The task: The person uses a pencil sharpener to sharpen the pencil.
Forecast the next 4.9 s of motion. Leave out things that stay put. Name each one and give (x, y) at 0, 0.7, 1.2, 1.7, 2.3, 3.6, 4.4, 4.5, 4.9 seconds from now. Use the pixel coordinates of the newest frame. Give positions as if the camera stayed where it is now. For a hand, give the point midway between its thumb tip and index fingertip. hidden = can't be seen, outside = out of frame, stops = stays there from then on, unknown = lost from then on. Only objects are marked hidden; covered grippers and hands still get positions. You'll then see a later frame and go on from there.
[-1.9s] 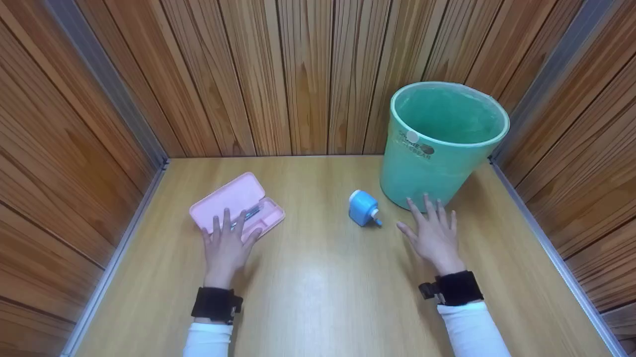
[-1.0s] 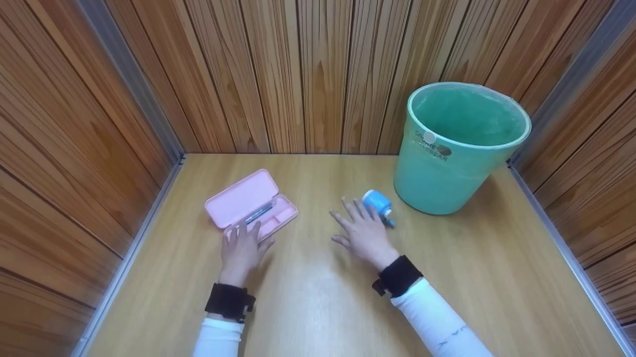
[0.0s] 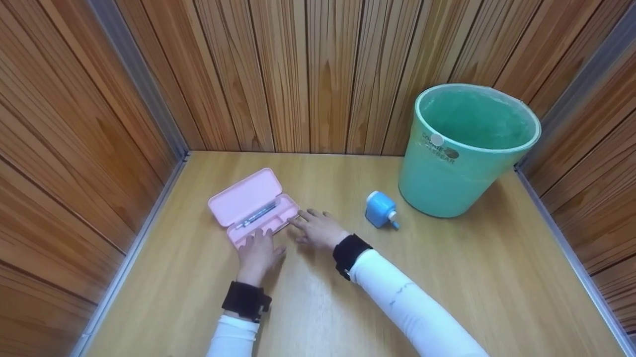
pink pencil case: (254, 207) (254, 208) (261, 208) (276, 206) (290, 212) (292, 219) stops
dark blue pencil: (257, 217) (257, 217) (257, 217) (257, 217) (257, 217) (257, 217) (257, 217) (257, 217) (307, 221)
left hand: (283, 241) (285, 243) (286, 246) (291, 246) (295, 251) (294, 239) (300, 227) stops
right hand: (297, 230) (293, 231) (297, 234) (305, 240) (310, 252) (331, 241) (380, 202) stops

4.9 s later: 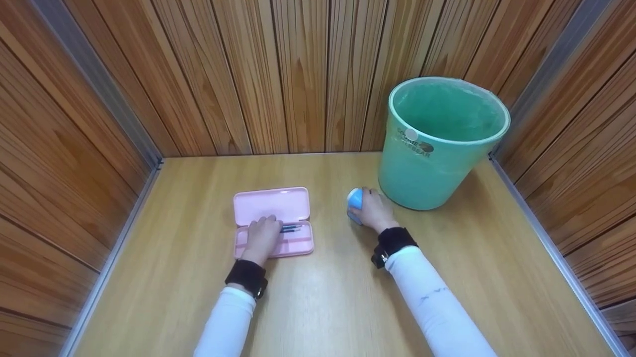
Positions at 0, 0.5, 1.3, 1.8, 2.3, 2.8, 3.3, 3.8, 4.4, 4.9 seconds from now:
blue crank pencil sharpener: (358, 204) (357, 205) (357, 221) (356, 230) (356, 230) (357, 230) (353, 229) stops
dark blue pencil: (278, 231) (278, 234) (279, 230) (303, 233) (322, 236) (326, 230) (330, 227) (322, 230) stops
left hand: (282, 231) (281, 232) (283, 228) (309, 228) (325, 234) (332, 232) (332, 230) (327, 228) stops
right hand: (361, 199) (361, 206) (358, 222) (358, 230) (358, 231) (358, 231) (354, 232) stops

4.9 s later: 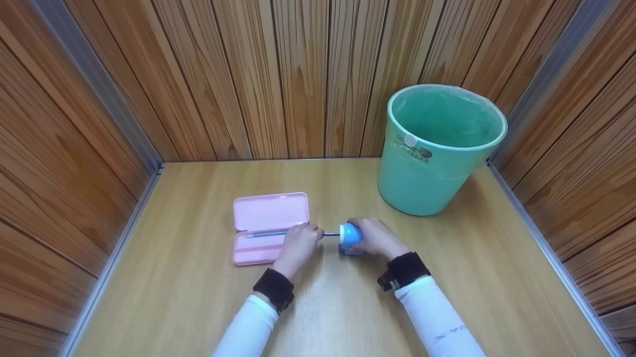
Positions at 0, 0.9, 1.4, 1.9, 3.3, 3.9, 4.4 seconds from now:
left hand: (325, 236) (328, 236) (330, 235) (334, 235) (334, 235) (330, 236) (346, 235)
right hand: (352, 237) (351, 237) (351, 238) (351, 237) (350, 238) (347, 236) (376, 242)

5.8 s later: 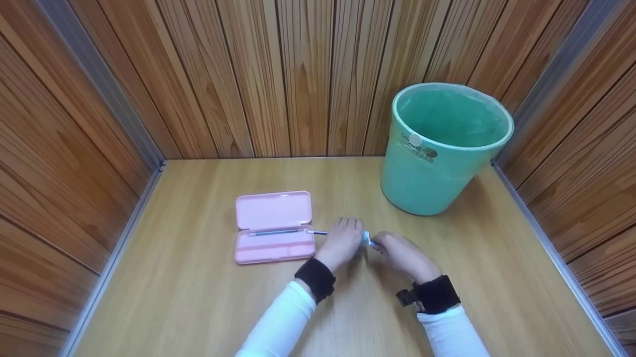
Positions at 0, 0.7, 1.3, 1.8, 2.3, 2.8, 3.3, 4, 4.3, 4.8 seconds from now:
right hand: (377, 250) (378, 240) (379, 235) (375, 224) (373, 223) (372, 228) (373, 236) (373, 249) (371, 253) (376, 255)

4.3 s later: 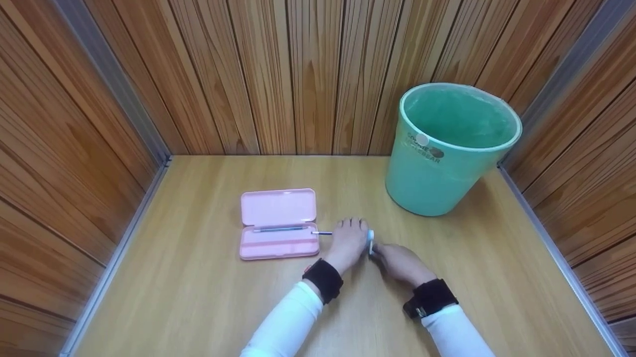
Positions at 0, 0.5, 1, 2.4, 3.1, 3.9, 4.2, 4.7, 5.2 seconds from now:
right hand: (375, 252) (380, 254) (381, 245) (378, 218) (376, 227) (380, 247) (380, 251) stops

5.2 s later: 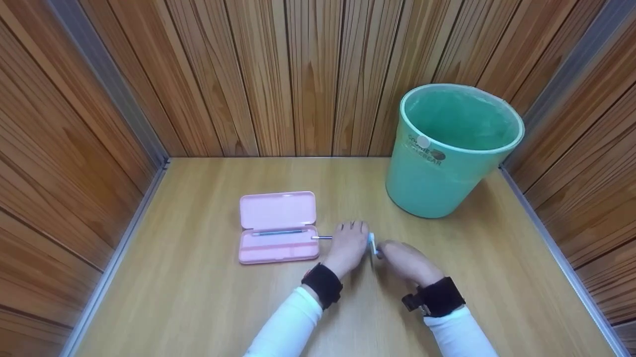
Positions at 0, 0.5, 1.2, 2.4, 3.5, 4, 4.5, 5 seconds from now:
right hand: (384, 258) (384, 251) (382, 229) (380, 229) (380, 257) (378, 259) (382, 248) (381, 230)

